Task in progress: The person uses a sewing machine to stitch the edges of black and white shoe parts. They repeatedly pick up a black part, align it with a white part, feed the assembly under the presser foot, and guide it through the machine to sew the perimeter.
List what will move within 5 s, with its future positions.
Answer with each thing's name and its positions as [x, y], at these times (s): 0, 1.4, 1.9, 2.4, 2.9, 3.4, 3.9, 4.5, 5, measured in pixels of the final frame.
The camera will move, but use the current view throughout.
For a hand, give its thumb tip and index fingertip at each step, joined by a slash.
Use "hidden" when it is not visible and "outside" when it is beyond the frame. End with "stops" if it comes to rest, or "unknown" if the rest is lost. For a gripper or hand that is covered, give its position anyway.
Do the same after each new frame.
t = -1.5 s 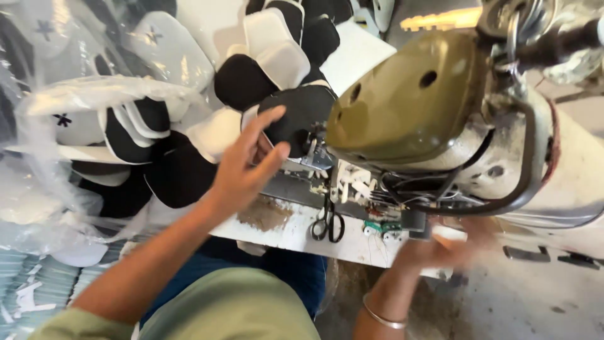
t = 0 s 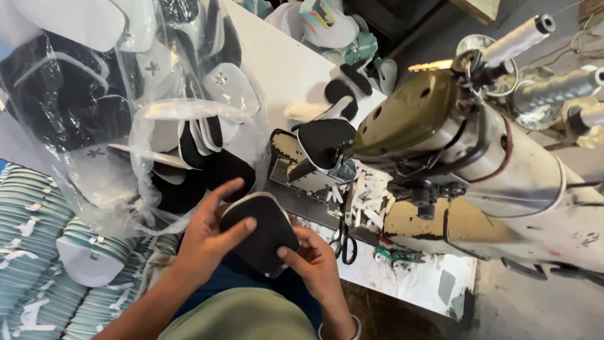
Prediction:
black and white shoe part: [260, 232] [316, 203] [318, 184] [327, 169] [314, 162] [306, 180] [316, 177] [334, 154] [332, 149]
left hand: [252, 229]/[246, 187] [334, 234]/[332, 193] [330, 216]/[338, 179] [333, 195]/[346, 166] [335, 198]/[333, 165] [306, 199]/[299, 178] [327, 214]/[327, 195] [336, 181]/[340, 162] [222, 150]/[201, 128]
right hand: [284, 252]/[289, 227] [344, 200]/[354, 202] [340, 208]/[355, 215] [340, 206]/[354, 216] [350, 197]/[362, 211] [345, 196]/[356, 214] [345, 201]/[359, 216] [474, 265]/[488, 278] [423, 252]/[437, 255]

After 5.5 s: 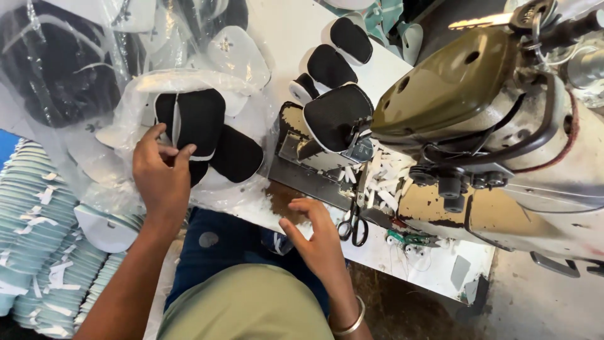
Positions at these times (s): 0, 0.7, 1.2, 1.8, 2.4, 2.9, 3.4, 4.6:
black and white shoe part: [168, 121] [288, 194] [292, 204] [328, 185] [339, 164] [336, 151] [342, 136] [324, 148]
left hand: [192, 150]/[164, 127] [266, 221]/[262, 195] [291, 216]/[303, 192] [335, 222]/[345, 185] [352, 201]/[351, 157] [338, 191]/[352, 150] [337, 171]/[355, 135] [315, 178]/[312, 159]
right hand: [284, 222]/[295, 206] [302, 207]/[293, 192] [309, 234]/[305, 220] [351, 187]/[351, 183] [362, 162]/[377, 177] [350, 180]/[366, 188] [350, 174]/[364, 185] [359, 167]/[371, 184]

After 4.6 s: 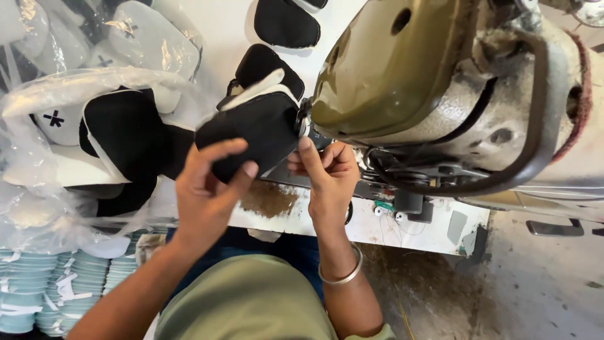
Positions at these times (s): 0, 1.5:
black and white shoe part: [251, 134] [263, 100]
left hand: [252, 170]/[241, 149] [215, 157]/[207, 134]
right hand: [307, 144]/[325, 163] [526, 221]/[551, 229]

